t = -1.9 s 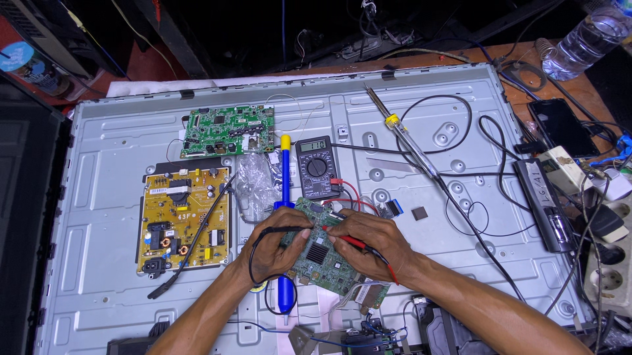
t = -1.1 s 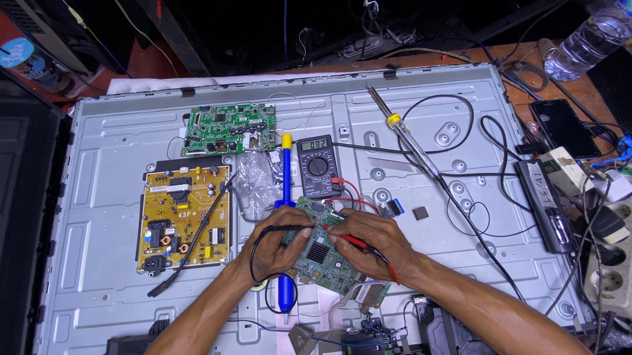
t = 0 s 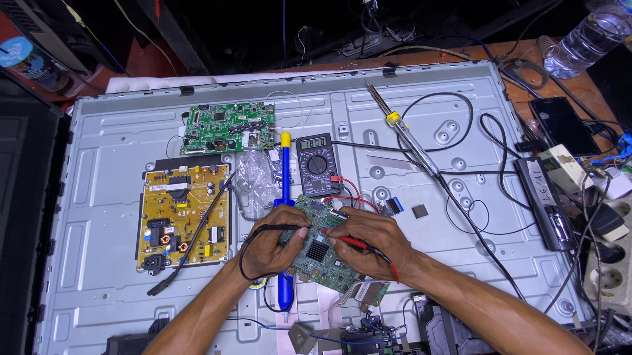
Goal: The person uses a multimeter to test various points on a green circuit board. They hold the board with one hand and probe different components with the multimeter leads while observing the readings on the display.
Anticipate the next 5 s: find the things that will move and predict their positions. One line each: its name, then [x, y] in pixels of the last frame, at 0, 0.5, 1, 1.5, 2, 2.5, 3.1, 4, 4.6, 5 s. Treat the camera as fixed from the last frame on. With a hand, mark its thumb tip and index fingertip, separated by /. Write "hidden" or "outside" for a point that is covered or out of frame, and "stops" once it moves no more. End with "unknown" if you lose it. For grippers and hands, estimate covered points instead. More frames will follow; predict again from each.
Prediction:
red multimeter probe: [352, 242] [352, 242] [352, 242] [353, 242] [353, 242] [353, 241] [368, 212] [372, 212] [370, 216] [365, 224]
black multimeter probe: [283, 227] [285, 228] [285, 228] [285, 228] [285, 228] [285, 227] [267, 212] [262, 200] [268, 204] [268, 211]
left hand: [305, 230]/[308, 226] [306, 230]/[309, 227] [306, 231]/[309, 228] [306, 230]/[310, 227] [307, 229]/[310, 227] [306, 230]/[309, 226] [286, 214]/[291, 210] [281, 204]/[286, 197] [286, 205]/[289, 200] [289, 210]/[291, 206]
right hand: [330, 238]/[329, 240] [331, 238]/[328, 240] [331, 238]/[329, 240] [331, 239]/[329, 239] [331, 239]/[329, 239] [331, 238]/[327, 238] [348, 209]/[346, 198] [353, 208]/[351, 197] [351, 211]/[346, 203] [346, 216]/[339, 216]

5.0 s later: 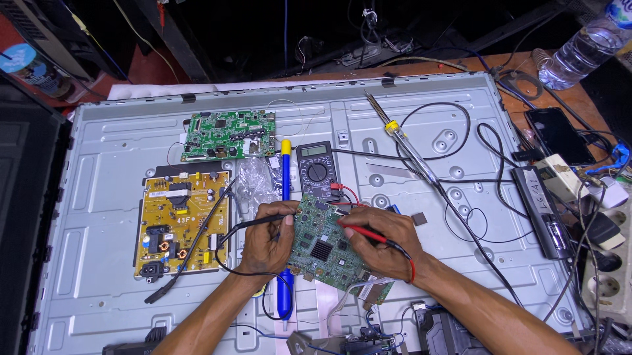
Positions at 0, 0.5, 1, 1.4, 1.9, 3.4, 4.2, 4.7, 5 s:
right hand: [346, 224]/[339, 225] [337, 232]/[331, 228] [337, 235]/[328, 230] [339, 235]/[330, 229] stops

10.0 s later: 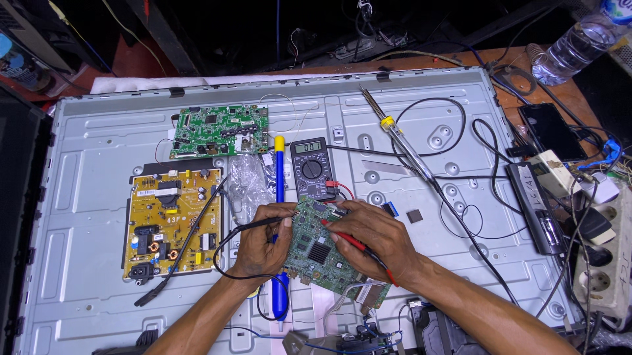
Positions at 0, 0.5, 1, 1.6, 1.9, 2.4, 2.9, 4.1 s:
red multimeter probe: [351, 240] [348, 244] [336, 247] [348, 237] [369, 224] [345, 219] [342, 223] [341, 224]
right hand: [332, 234]/[324, 231] [328, 238]/[320, 234] [329, 244]/[325, 241] [334, 230]/[323, 218] [345, 221]/[336, 214] [337, 219]/[329, 215] [333, 222]/[325, 221] [333, 224]/[326, 223]

